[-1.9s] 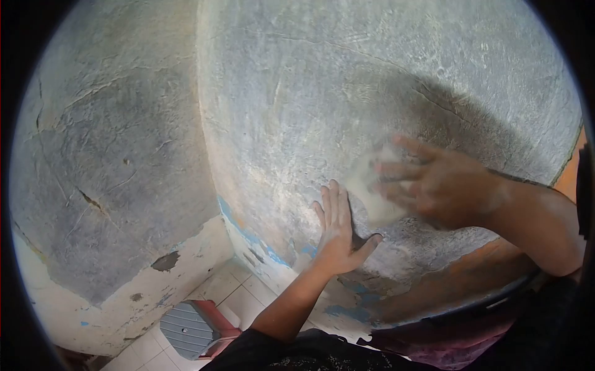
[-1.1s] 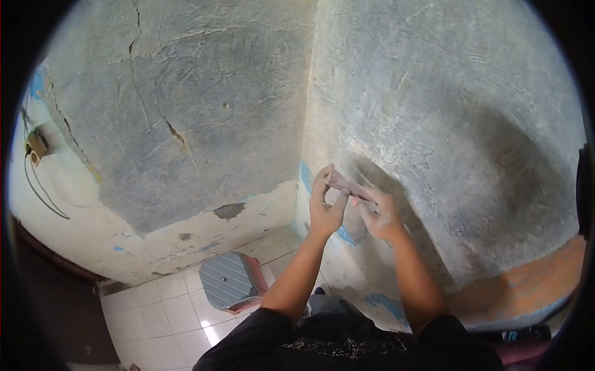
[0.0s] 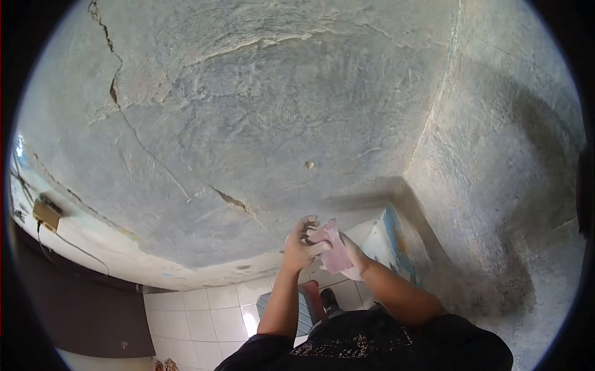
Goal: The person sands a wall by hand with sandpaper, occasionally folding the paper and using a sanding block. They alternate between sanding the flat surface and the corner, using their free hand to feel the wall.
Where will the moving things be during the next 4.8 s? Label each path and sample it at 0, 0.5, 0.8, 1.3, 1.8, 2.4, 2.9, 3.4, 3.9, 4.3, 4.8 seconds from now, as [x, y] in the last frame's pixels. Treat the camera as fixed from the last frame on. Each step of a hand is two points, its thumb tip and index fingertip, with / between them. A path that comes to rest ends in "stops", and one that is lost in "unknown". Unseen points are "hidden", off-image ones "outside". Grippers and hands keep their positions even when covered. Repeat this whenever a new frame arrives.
red sandpaper sheet with pale backing: [332, 249] [373, 189] [371, 170] [386, 153] [401, 126] [385, 168] [387, 172] [403, 134] [403, 110] [397, 144] [365, 196]
left hand: [332, 246]/[315, 220] [363, 202]/[356, 188] [367, 189]/[369, 183] [377, 167]/[378, 153] [360, 187]/[359, 171] [351, 188]/[354, 185] [349, 190]/[353, 188] [352, 198]/[356, 197] [352, 191]/[358, 191] [354, 200]/[359, 197] [352, 200]/[351, 197]
right hand: [334, 228]/[314, 233] [375, 188]/[381, 164] [369, 180]/[375, 157] [377, 166]/[389, 145] [390, 142]/[405, 112] [365, 172]/[380, 151] [363, 182]/[377, 160] [375, 157]/[392, 131] [379, 143]/[395, 115] [384, 169]/[386, 149] [386, 192]/[375, 186]

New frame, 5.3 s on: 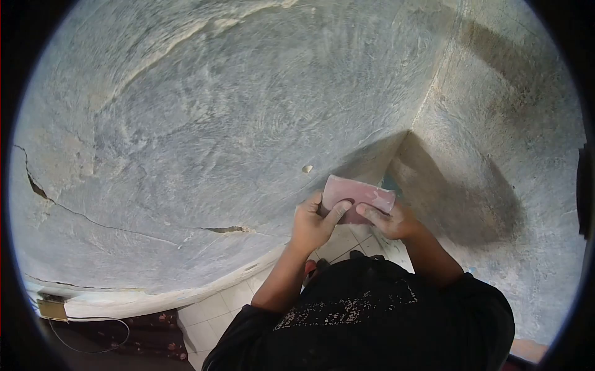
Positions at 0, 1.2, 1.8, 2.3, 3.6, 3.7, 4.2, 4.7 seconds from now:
red sandpaper sheet with pale backing: [358, 198] outside [227, 106] [258, 90] [421, 73] [367, 103] [372, 102] [411, 84]
left hand: [347, 206]/[344, 200] [256, 225]/[271, 206] [248, 235]/[264, 214] [251, 231]/[264, 211] [335, 193]/[331, 153] [333, 189]/[328, 152] [323, 196]/[319, 159] [322, 189]/[323, 162]
right hand: [359, 211]/[353, 198] [340, 59]/outside [224, 134]/[231, 21] [257, 111]/[244, 32] [371, 116]/[396, 69] [349, 140]/[365, 83] [353, 129]/[372, 76] [363, 124]/[382, 77]

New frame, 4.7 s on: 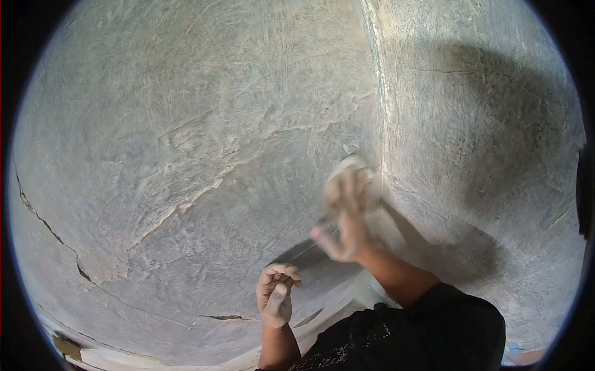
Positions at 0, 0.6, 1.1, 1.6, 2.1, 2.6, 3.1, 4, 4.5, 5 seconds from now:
red sandpaper sheet with pale backing: [350, 185] [317, 220] [323, 220] [347, 196] [360, 172] [353, 172] [322, 196] [356, 166] [320, 201] [319, 217]
left hand: [281, 289]/[284, 267] [284, 275]/[288, 263] [288, 278]/[288, 269] [295, 276]/[295, 269] [294, 278]/[295, 269] [307, 272]/[311, 255] [306, 274]/[309, 256] [296, 274]/[302, 262] [296, 272]/[301, 261] [307, 267]/[313, 259]
right hand: [314, 232]/[322, 189] [316, 244]/[313, 207] [322, 241]/[321, 205] [323, 235]/[326, 199] [326, 224]/[327, 191] [326, 221]/[325, 181] [316, 239]/[302, 204] [330, 218]/[330, 179] [324, 228]/[316, 195] [329, 229]/[317, 213]

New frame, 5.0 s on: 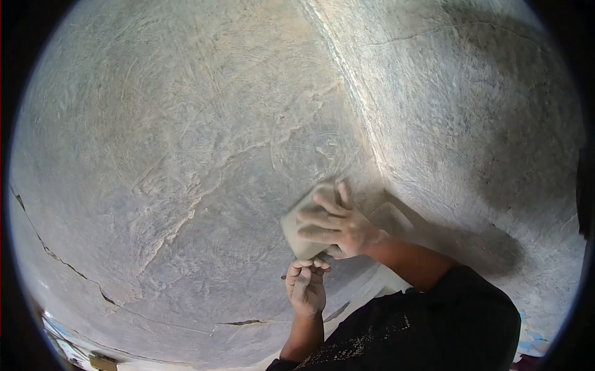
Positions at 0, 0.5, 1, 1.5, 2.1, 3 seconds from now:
red sandpaper sheet with pale backing: [310, 223] [371, 90] [112, 101] [121, 103] [156, 30] [163, 33]
left hand: [303, 274]/[308, 265] [259, 282]/[246, 263] [118, 180]/[72, 128] [104, 203]/[56, 157] [108, 199]/[62, 152] unknown
right hand: [324, 232]/[305, 220] [373, 141]/[374, 120] [143, 102]/[103, 117] [143, 130]/[118, 76] [177, 138]/[157, 69] [197, 121]/[158, 95]

